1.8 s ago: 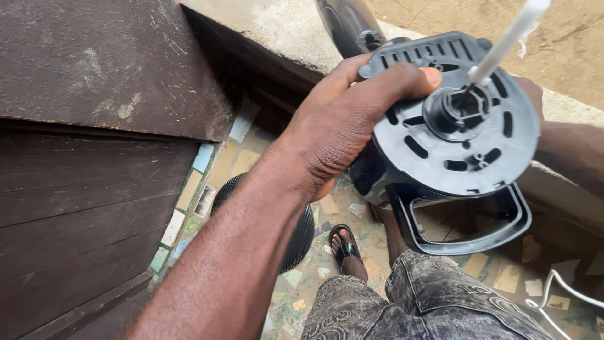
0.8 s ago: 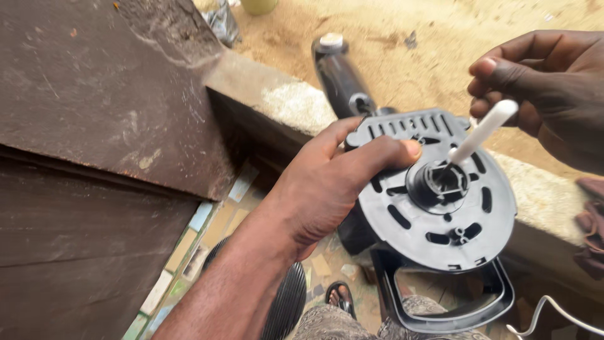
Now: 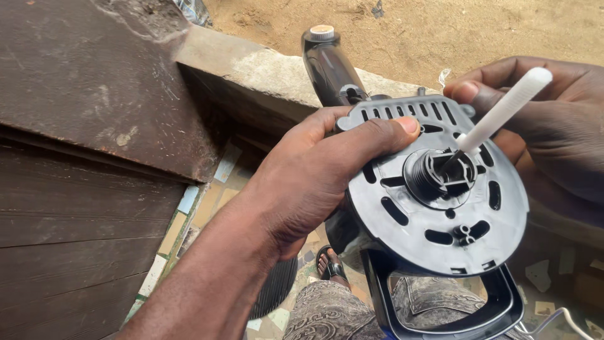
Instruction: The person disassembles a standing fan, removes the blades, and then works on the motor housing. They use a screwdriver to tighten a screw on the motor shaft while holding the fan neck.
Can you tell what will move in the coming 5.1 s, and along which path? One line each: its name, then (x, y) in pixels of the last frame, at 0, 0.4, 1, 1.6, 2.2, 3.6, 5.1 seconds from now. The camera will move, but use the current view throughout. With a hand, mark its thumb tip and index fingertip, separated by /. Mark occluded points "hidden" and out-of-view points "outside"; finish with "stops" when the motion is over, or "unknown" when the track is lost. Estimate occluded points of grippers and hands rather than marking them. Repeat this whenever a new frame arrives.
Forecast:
black fan motor housing with neck: (429, 184) (427, 196) (441, 195) (434, 208) (436, 213) (451, 219) (410, 158)
black-handled screwdriver: (421, 92) (421, 92) (421, 92) (421, 92) (421, 92) (421, 92) (418, 106)
left hand: (399, 134)/(387, 143) (397, 145)/(394, 162) (423, 138)/(412, 139) (423, 151)/(399, 147) (429, 161)/(390, 147) (436, 160)/(410, 156) (385, 111)/(371, 114)
right hand: (471, 92)/(453, 101) (487, 81)/(489, 80) (492, 105)/(489, 96) (472, 163)/(471, 150) (457, 175)/(477, 168) (514, 195)/(471, 185) (419, 119)/(420, 100)

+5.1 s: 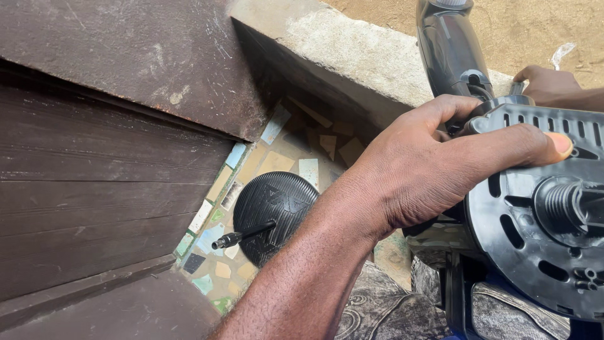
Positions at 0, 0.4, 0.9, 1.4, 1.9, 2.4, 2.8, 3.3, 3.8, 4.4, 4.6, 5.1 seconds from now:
black fan motor housing with neck: (538, 203) (538, 202) (518, 248) (467, 242) (471, 275) (456, 262) (454, 254) (445, 252) (475, 266) outside outside outside
black-handled screwdriver: (516, 90) (502, 106) outside hidden hidden outside outside outside outside hidden hidden hidden
left hand: (541, 149)/(484, 119) (545, 150)/(495, 132) (560, 200)/(511, 160) (505, 200)/(460, 159) (520, 243)/(461, 179) (487, 234)/(429, 163) (483, 227)/(410, 157) (469, 226)/(404, 157) (512, 239)/(443, 169) outside/(546, 254) outside outside
right hand: (511, 106)/(520, 81) (492, 124)/(505, 101) outside unknown

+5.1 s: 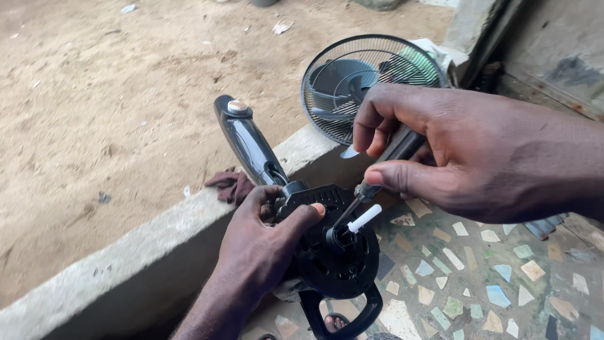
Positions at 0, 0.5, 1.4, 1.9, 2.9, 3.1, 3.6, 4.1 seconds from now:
black fan motor housing with neck: (330, 242) (334, 228) (316, 232) (314, 222) (304, 201) (301, 198) (302, 194) (308, 200)
black-handled screwdriver: (377, 177) (389, 176) (347, 165) (348, 157) (351, 139) (345, 139) (352, 131) (338, 124)
left hand: (317, 208)/(288, 199) (324, 185)/(292, 184) (301, 195)/(281, 192) (296, 182)/(274, 177) (283, 162)/(260, 161) (277, 159)/(253, 157) (273, 155)/(253, 158) (285, 156)/(259, 157)
right hand: (350, 181)/(366, 160) (383, 185)/(408, 161) (308, 167)/(329, 132) (325, 152)/(350, 123) (356, 136)/(379, 123) (321, 126)/(338, 102) (356, 128)/(380, 109) (322, 118)/(326, 78)

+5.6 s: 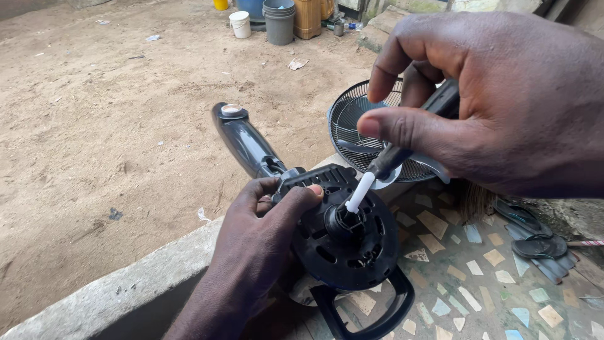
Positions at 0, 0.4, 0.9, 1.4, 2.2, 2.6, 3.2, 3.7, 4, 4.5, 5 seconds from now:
black fan motor housing with neck: (340, 229) (334, 253) (320, 304) (316, 330) (322, 338) (326, 333) (312, 325) (330, 339) (312, 339) outside outside
black-handled screwdriver: (398, 151) (368, 159) (322, 198) (306, 209) (311, 209) (315, 189) (414, 242) (380, 230) (378, 240) (383, 226) (379, 223)
left hand: (313, 189)/(289, 187) (299, 218)/(296, 216) (280, 272)/(279, 258) (273, 298)/(286, 288) (278, 302)/(294, 288) (277, 306)/(288, 288) (266, 300)/(269, 280) (285, 306)/(282, 300) (271, 307)/(267, 295) (265, 299)/(258, 287) (270, 297)/(265, 300)
right hand: (397, 139)/(402, 109) (353, 141)/(352, 107) (299, 172)/(314, 165) (274, 182)/(292, 176) (269, 179)/(302, 183) (268, 167)/(302, 174) (321, 214)/(337, 231) (309, 224)/(315, 245) (336, 282)/(323, 276) (354, 292)/(340, 274) (347, 288)/(335, 276)

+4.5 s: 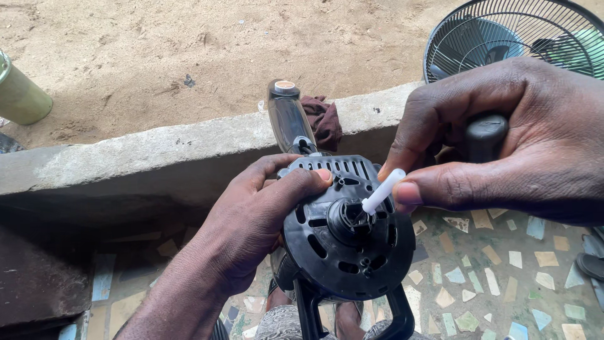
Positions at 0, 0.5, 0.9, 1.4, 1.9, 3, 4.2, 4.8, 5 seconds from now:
black fan motor housing with neck: (344, 229) (348, 230) (359, 231) (369, 231) (364, 242) (368, 226) (363, 252) (374, 243) (377, 233)
black-handled screwdriver: (483, 140) (479, 136) (482, 131) (509, 133) (501, 143) (532, 124) (438, 190) (460, 182) (480, 177)
left hand: (318, 173)/(307, 170) (322, 176)/(310, 183) (331, 176)/(327, 183) (341, 177)/(348, 194) (339, 185)/(345, 209) (340, 167)/(345, 195) (335, 193)/(328, 240) (345, 194)/(348, 225) (352, 181)/(351, 203)
right hand: (416, 195)/(404, 177) (409, 189)/(398, 177) (412, 176)/(403, 164) (414, 166)/(414, 152) (410, 169)/(408, 157) (424, 139)/(413, 134) (376, 206)/(373, 212) (403, 197)/(397, 199) (418, 194)/(404, 190)

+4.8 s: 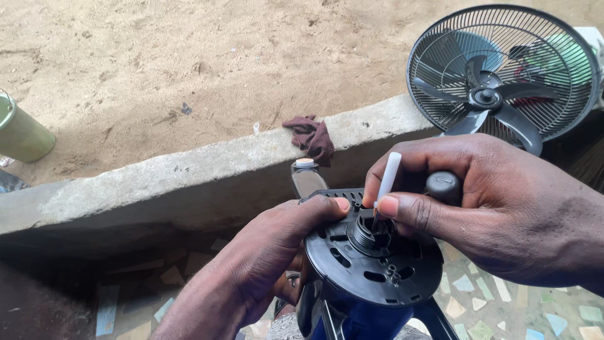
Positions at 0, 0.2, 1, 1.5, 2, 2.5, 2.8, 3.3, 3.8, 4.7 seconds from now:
black fan motor housing with neck: (368, 253) (369, 242) (352, 224) (347, 223) (345, 230) (347, 216) (334, 173) (299, 129) (297, 123) (302, 149)
black-handled screwdriver: (443, 188) (459, 182) (490, 73) (423, 139) (422, 145) (413, 129) (389, 80) (337, 44) (333, 61) (328, 100)
left hand: (336, 207)/(343, 237) (341, 195)/(343, 215) (324, 180)/(313, 189) (312, 178)/(313, 201) (309, 179)/(324, 207) (302, 164)/(326, 196) (297, 134)/(322, 162) (268, 94)/(286, 123) (275, 92)/(286, 119) (286, 121)/(298, 143)
right hand: (390, 206)/(386, 209) (403, 202)/(391, 199) outside/(530, 19) (361, 193)/(354, 187) (365, 187)/(361, 191) (356, 167)/(353, 172) (336, 115)/(332, 127) (292, 70)/(293, 79) (293, 68)/(301, 74) (299, 107)/(314, 109)

